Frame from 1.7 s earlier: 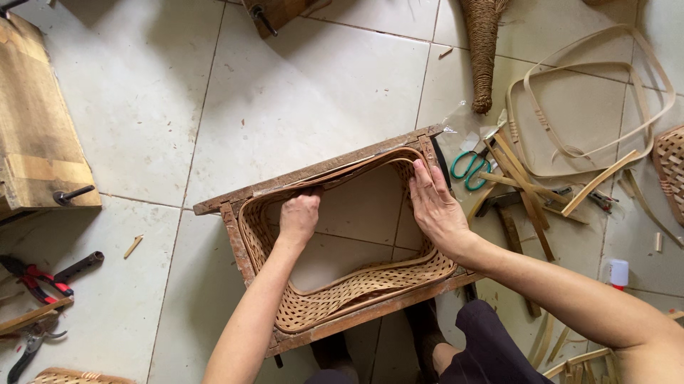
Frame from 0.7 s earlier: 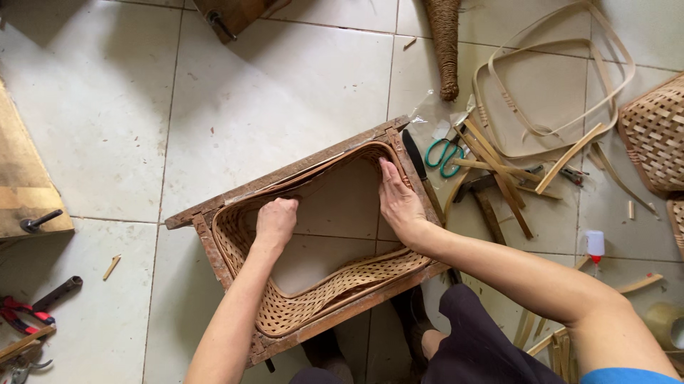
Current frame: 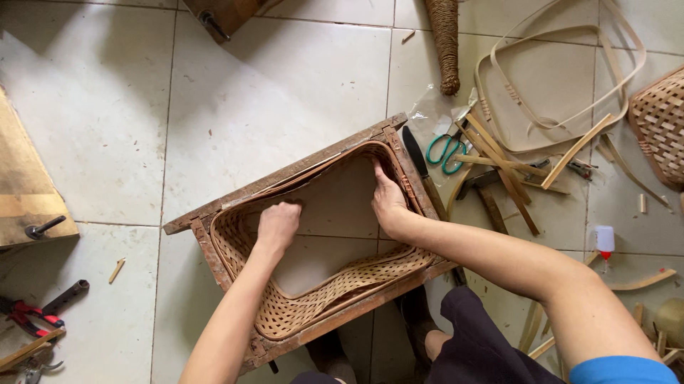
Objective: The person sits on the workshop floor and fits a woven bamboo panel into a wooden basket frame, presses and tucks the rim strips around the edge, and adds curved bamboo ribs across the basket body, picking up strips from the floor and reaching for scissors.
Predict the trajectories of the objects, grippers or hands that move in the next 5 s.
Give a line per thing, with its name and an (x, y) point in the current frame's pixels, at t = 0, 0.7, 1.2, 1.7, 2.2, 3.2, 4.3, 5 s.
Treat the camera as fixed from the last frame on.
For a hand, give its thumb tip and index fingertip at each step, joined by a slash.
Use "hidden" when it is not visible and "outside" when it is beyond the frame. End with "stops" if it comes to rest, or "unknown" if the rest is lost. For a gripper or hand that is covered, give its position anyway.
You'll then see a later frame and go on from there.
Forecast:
pale bamboo rim hoop: (568, 61) (568, 61) (568, 61) (568, 61) (568, 61) (568, 61) (387, 99) (343, 230)
woven bamboo basket panel: (321, 239) (327, 238) (327, 238) (326, 238) (323, 237) (303, 252) (310, 244) (310, 244)
left hand: (287, 208)/(291, 217) (291, 295)/(283, 293) (288, 307)/(283, 288) (294, 288)/(284, 289) (316, 296)/(339, 289) (267, 198)/(265, 190) (343, 259)/(324, 222) (281, 344)/(276, 329)
right hand: (394, 210)/(382, 189) (346, 271)/(356, 271) (347, 271)/(335, 263) (336, 249)/(338, 248) (360, 281)/(346, 285) (301, 175)/(304, 167) (358, 262)/(357, 251) (348, 321)/(306, 318)

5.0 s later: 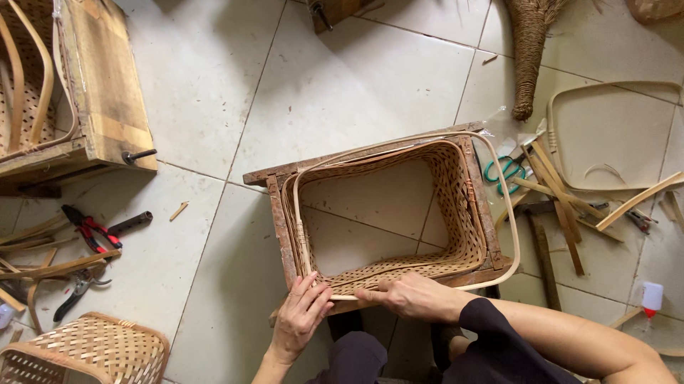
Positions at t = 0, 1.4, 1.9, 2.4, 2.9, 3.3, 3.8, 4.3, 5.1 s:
pale bamboo rim hoop: (406, 215) (367, 219) (356, 207) (361, 223) (361, 223) (360, 230) (352, 234) (351, 237) (359, 238)
left hand: (329, 303)/(327, 288) (323, 329)/(311, 307) (322, 330)/(310, 307) (324, 330)/(309, 309) (323, 331)/(308, 309) (305, 327)/(302, 318) (294, 336)/(298, 317) (301, 335)/(303, 321) (263, 224)/(250, 226)
right hand: (392, 300)/(355, 286) (432, 204)/(433, 187) (436, 149)/(443, 147) (454, 185)/(459, 184) (470, 288)/(458, 270) (465, 298)/(453, 284) (445, 318)/(455, 299) (447, 226)/(425, 202) (361, 195)/(351, 192)

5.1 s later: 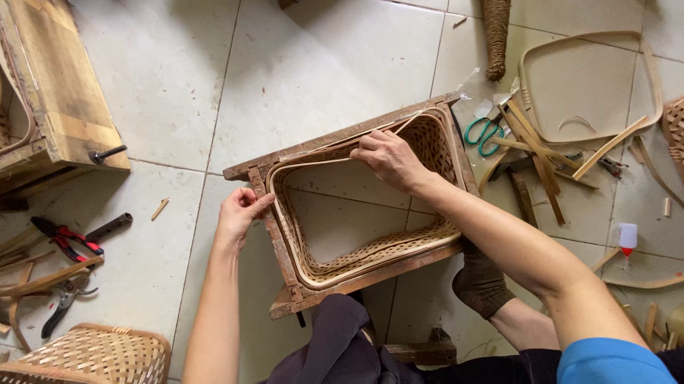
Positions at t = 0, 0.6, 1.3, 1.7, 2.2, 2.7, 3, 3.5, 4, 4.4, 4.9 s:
pale bamboo rim hoop: (363, 201) (365, 202) (355, 200) (355, 200) (359, 215) (356, 203) (367, 161) (394, 168) outside hidden hidden
pale bamboo rim hoop: (590, 87) (590, 87) (590, 87) (590, 87) (590, 87) (590, 87) (590, 87) (590, 87) (590, 87) (583, 92) (482, 88)
left hand: (269, 196)/(257, 200) (291, 184)/(275, 175) (351, 166)/(362, 147) (356, 157)/(361, 148) (376, 210)/(366, 207) (361, 174)/(359, 170) (325, 113)/(322, 107) (358, 113)/(345, 82) (389, 201)/(394, 178) (389, 224)/(396, 210) (398, 188)/(386, 163)
right hand: (364, 155)/(354, 154) (362, 155)/(350, 152) (452, 180)/(463, 163) (453, 171)/(454, 164) (440, 170)/(445, 170) (456, 164)/(463, 160) (491, 110)/(500, 113) (577, 130)/(582, 117) (547, 55)/(542, 56) (546, 120)/(546, 123) (432, 215)/(421, 198)

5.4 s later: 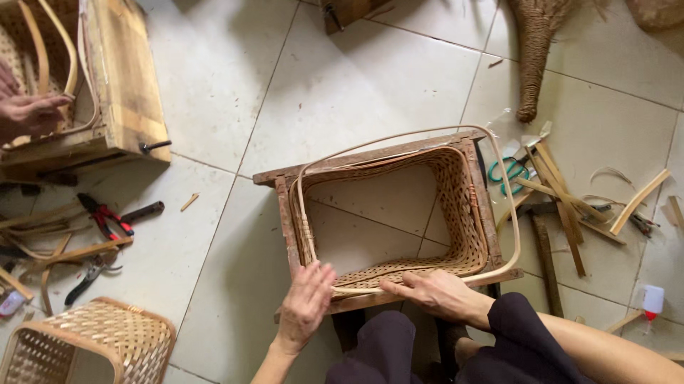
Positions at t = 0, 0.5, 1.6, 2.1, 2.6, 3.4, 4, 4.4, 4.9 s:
pale bamboo rim hoop: (408, 210) (397, 208) (373, 224) (366, 213) (369, 228) (369, 232) (380, 221) (403, 202) (390, 202)
left hand: (329, 285)/(330, 268) (329, 300)/(325, 289) (326, 326)/(314, 304) (326, 327)/(313, 305) (327, 325)/(314, 304) (312, 321)/(315, 306) (323, 303)/(324, 289) (339, 278)/(333, 277) (342, 287)/(327, 280)
right hand: (417, 293)/(382, 278) (398, 294)/(369, 282) (434, 209)/(438, 193) (449, 154)/(455, 153) (462, 193)/(471, 193) (481, 292)/(467, 273) (470, 289)/(468, 260) (417, 180)/(413, 165) (379, 143)/(380, 139)

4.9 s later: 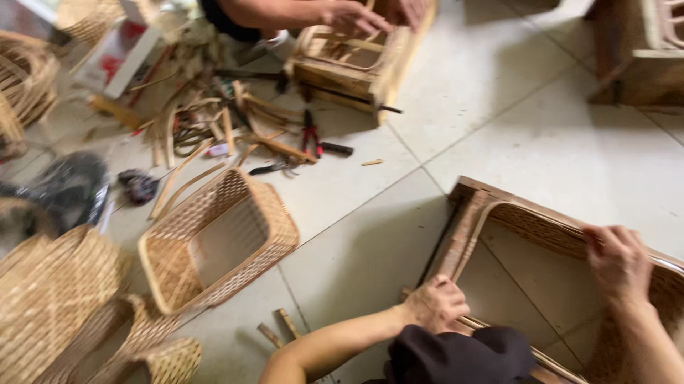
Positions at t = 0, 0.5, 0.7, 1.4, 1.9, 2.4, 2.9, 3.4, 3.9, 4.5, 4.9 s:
pale bamboo rim hoop: (566, 293) (546, 309) (542, 312) (531, 309) (523, 305) (517, 305) (513, 307) stops
left hand: (470, 332)/(457, 314) (469, 230)/(456, 221) (463, 232)/(449, 223) (514, 248)/(538, 231) (562, 271)/(582, 265) (564, 268)/(582, 265) (564, 283)/(567, 281) (549, 307)/(551, 300) (532, 292)/(547, 296) (545, 294)/(545, 287) (539, 302)/(537, 294)
right hand: (583, 232)/(587, 230) (567, 257)/(568, 252) (563, 269)/(565, 264) (561, 268)/(560, 258) (655, 361)/outside (654, 378)/(679, 371) (658, 375)/(673, 366) (660, 354)/(660, 357) (649, 363)/(659, 359) (648, 358)/(661, 358) (655, 354)/(663, 357)

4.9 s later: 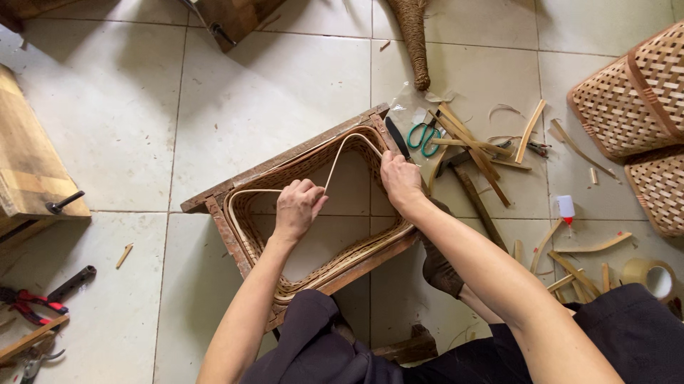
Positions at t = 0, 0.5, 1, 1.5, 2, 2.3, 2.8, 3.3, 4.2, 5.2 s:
pale bamboo rim hoop: (321, 219) (319, 217) (316, 219) (318, 217) (328, 210) (326, 205) (324, 209) (321, 212) (315, 214) (315, 215)
left hand: (325, 198)/(320, 194) (320, 183)/(317, 180) (317, 190)/(296, 152) (317, 184)/(296, 149) (330, 170)/(300, 140) (330, 163)/(299, 136) (326, 164)/(301, 139) (319, 166)/(302, 143) (314, 166)/(304, 160) (308, 177)/(304, 174)
right hand: (389, 160)/(392, 158) (391, 174)/(396, 170) (479, 203)/(477, 195) (424, 241)/(407, 230) (335, 281)/(340, 268) (329, 275)/(338, 264) (323, 268)/(333, 259) (320, 270)/(328, 261) (369, 141)/(364, 121) (371, 138)/(362, 124)

